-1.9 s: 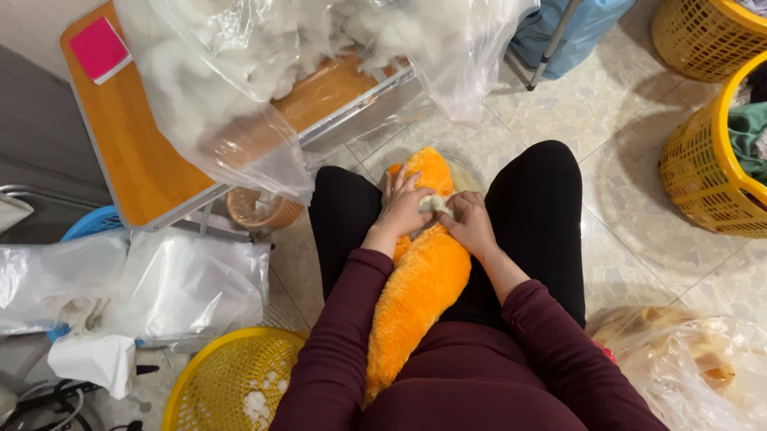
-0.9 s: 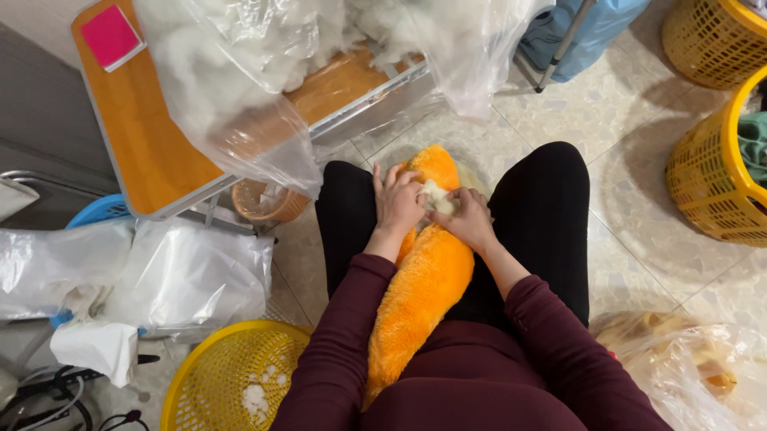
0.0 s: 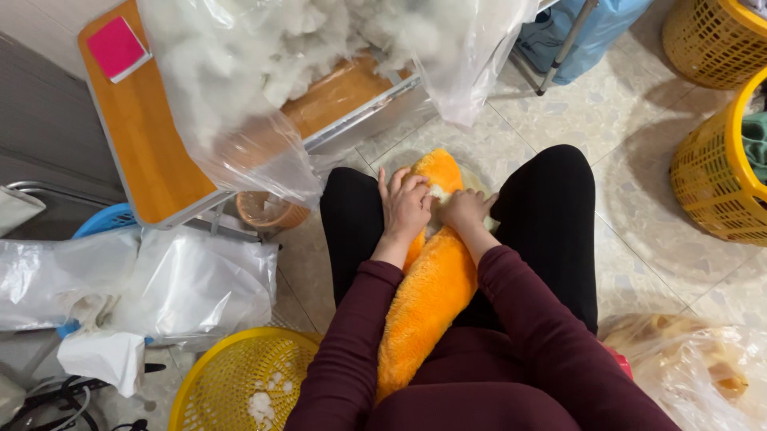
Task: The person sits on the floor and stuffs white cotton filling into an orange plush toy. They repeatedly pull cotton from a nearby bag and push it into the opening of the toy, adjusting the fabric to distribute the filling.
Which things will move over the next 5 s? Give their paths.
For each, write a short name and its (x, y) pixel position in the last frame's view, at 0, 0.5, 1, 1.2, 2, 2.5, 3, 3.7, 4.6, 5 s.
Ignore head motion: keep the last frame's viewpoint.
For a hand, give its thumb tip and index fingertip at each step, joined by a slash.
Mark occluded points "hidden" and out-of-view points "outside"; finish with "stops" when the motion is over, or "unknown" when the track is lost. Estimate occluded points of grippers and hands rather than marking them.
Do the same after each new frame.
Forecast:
left hand: (430, 194)/(428, 192) (429, 193)/(425, 192) (432, 199)/(429, 195) (433, 199)/(429, 193) (438, 206)/(434, 203) (433, 200)/(429, 193) (431, 205)/(429, 198) (435, 207)/(433, 200) stops
right hand: (436, 201)/(458, 199) (433, 220)/(443, 181) (439, 229)/(459, 188) (432, 220)/(464, 191) (441, 218)/(463, 215) (445, 219)/(449, 190) (445, 221)/(446, 193) (444, 218)/(447, 195) (444, 222)/(453, 198) (445, 221)/(453, 199)

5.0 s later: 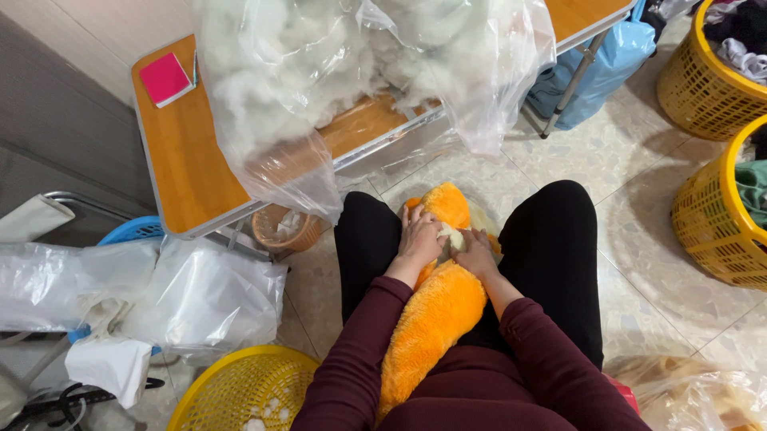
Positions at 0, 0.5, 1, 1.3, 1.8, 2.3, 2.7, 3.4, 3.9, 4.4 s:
left hand: (446, 237)/(442, 227) (444, 230)/(440, 224) (447, 234)/(445, 211) (442, 231)/(441, 219) (442, 231)/(442, 219) (439, 232)/(442, 221) (440, 232)/(444, 221) (440, 231)/(442, 218) stops

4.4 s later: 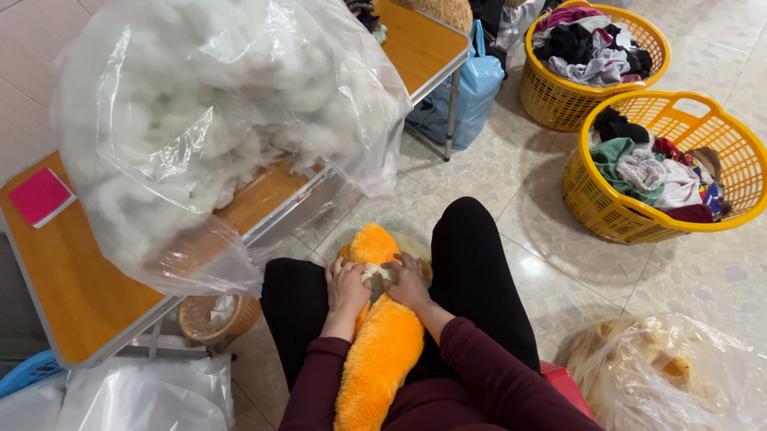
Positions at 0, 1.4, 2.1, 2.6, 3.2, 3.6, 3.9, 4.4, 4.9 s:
right hand: (385, 284)/(383, 266) (384, 283)/(390, 248) (384, 283)/(385, 265) (384, 284)/(385, 266) (389, 283)/(388, 267) stops

